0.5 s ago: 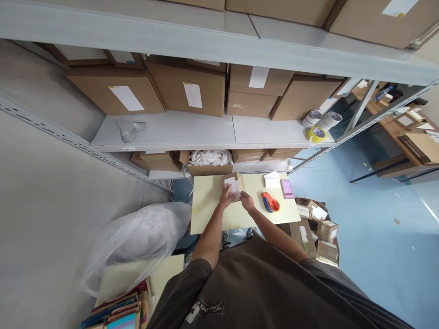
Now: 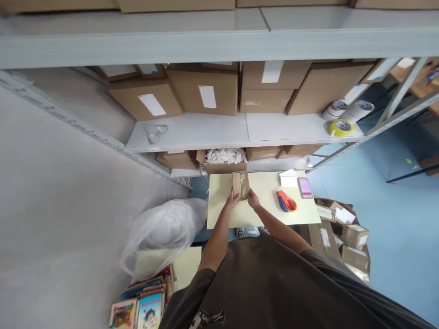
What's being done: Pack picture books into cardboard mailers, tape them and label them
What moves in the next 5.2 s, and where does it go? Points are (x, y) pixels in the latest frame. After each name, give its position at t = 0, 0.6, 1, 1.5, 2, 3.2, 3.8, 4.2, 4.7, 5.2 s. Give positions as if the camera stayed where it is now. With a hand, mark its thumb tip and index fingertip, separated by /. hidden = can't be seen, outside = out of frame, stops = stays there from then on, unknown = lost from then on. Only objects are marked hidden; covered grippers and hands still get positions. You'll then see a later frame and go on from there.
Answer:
small brown cardboard mailer: (241, 185) (298, 186) (341, 220) (342, 212) stops
orange and blue tape dispenser: (286, 202) (286, 202) (286, 202) (286, 202) (286, 202) (287, 199) (294, 190) (301, 186) (306, 175) (307, 147)
left hand: (241, 192)/(233, 184) (308, 194)/(306, 182) (370, 226)/(370, 216) (379, 207)/(374, 199) (321, 182)/(316, 175) (274, 202)/(274, 198) (281, 189)/(279, 187) (294, 175)/(292, 175) (293, 160)/(292, 161) (292, 151)/(273, 142)
right hand: (246, 194)/(245, 187) (314, 202)/(321, 194) (380, 240)/(386, 237) (418, 230)/(417, 227) (342, 188)/(340, 181) (285, 205)/(287, 198) (292, 198)/(295, 193) (300, 195)/(303, 192) (306, 183)/(304, 174) (304, 154)/(305, 150)

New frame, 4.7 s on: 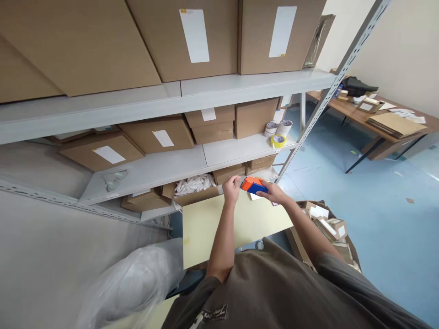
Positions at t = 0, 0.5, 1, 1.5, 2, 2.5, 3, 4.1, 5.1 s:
orange and blue tape dispenser: (255, 186) (253, 163) (244, 149) stops
small pink picture book: hidden hidden hidden hidden hidden hidden outside outside (220, 202)
left hand: (239, 176)/(241, 177) (237, 169)/(223, 165) (230, 178)/(224, 174) (222, 194)/(218, 190) (189, 261)/(184, 258) outside outside outside (213, 204)/(216, 199)
right hand: (256, 193)/(256, 185) (254, 169)/(254, 165) (245, 154)/(244, 150) (239, 180)/(235, 176) (206, 229)/(199, 226) outside outside outside (227, 209)/(227, 202)

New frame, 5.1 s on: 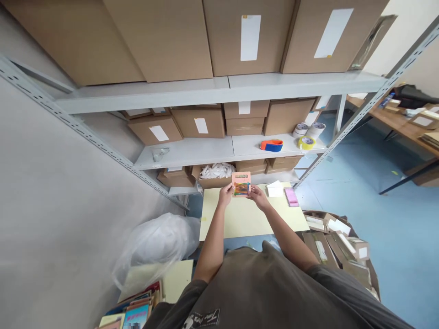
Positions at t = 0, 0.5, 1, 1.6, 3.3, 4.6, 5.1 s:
orange and blue tape dispenser: (272, 145) (272, 145) (272, 145) (272, 145) (272, 145) (269, 142) (274, 169)
small pink picture book: (241, 184) (238, 179) (250, 179) (253, 183) hidden (211, 194) (211, 194)
left hand: (236, 184)/(238, 181) (235, 184)/(237, 182) (243, 184)/(240, 179) (251, 186)/(248, 180) unknown
right hand: (248, 191)/(247, 186) (239, 188)/(241, 179) (249, 188)/(248, 181) (263, 189)/(261, 183) (216, 192)/(217, 192) (269, 148)/(269, 142) (275, 176)/(275, 170)

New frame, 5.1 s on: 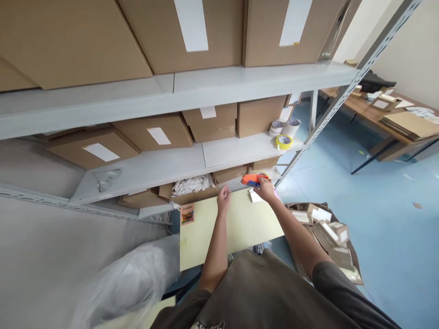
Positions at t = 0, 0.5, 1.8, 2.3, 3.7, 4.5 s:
orange and blue tape dispenser: (254, 180) (265, 213) (268, 216) stops
left hand: (230, 189)/(228, 185) (233, 213)/(231, 210) (172, 275)/(166, 271) (171, 300)/(164, 296) (143, 294)/(149, 289) (137, 316)/(142, 309)
right hand: (255, 188)/(255, 180) (262, 216)/(263, 215) (203, 234)/(200, 224) (188, 263)/(184, 252) (113, 263)/(110, 249) (147, 292)/(154, 290)

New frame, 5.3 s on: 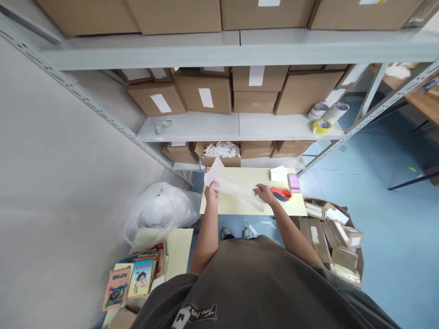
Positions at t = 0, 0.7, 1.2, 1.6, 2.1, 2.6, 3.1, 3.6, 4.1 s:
small pink picture book: (213, 174) (213, 174) (213, 174) (213, 174) (213, 174) (213, 174) (213, 174) (206, 175) (225, 190)
white foam wrapping sheet: (232, 187) (232, 187) (238, 192) stops
left hand: (216, 181)/(215, 178) (211, 186)/(209, 188) (217, 197)/(215, 199) (230, 201)/(229, 192) (231, 204)/(230, 192) (230, 202)/(228, 192) (207, 186)/(207, 182) unknown
right hand: (253, 189)/(256, 192) (257, 185)/(259, 187) (259, 184)/(261, 181) (249, 196)/(248, 189) (250, 204)/(251, 190) (250, 196)/(250, 187) (221, 180)/(222, 176) (210, 182)/(212, 178) (230, 194)/(231, 193)

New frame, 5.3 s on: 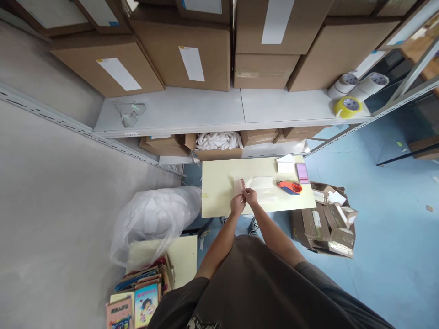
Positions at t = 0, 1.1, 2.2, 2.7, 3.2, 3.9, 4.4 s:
small pink picture book: (241, 186) (233, 188) (247, 186) (216, 176) (207, 174) (215, 176) (215, 176)
white foam wrapping sheet: (254, 188) (244, 186) (249, 186) (218, 176) (209, 174) (216, 175) (216, 175)
left hand: (245, 198)/(247, 195) (233, 196)/(231, 196) (246, 191)/(245, 190) unknown
right hand: (243, 191)/(241, 192) (240, 196)/(237, 195) (253, 187)/(252, 185) (221, 176)/(220, 177) (215, 177)/(217, 175) (195, 231)/(189, 219) outside

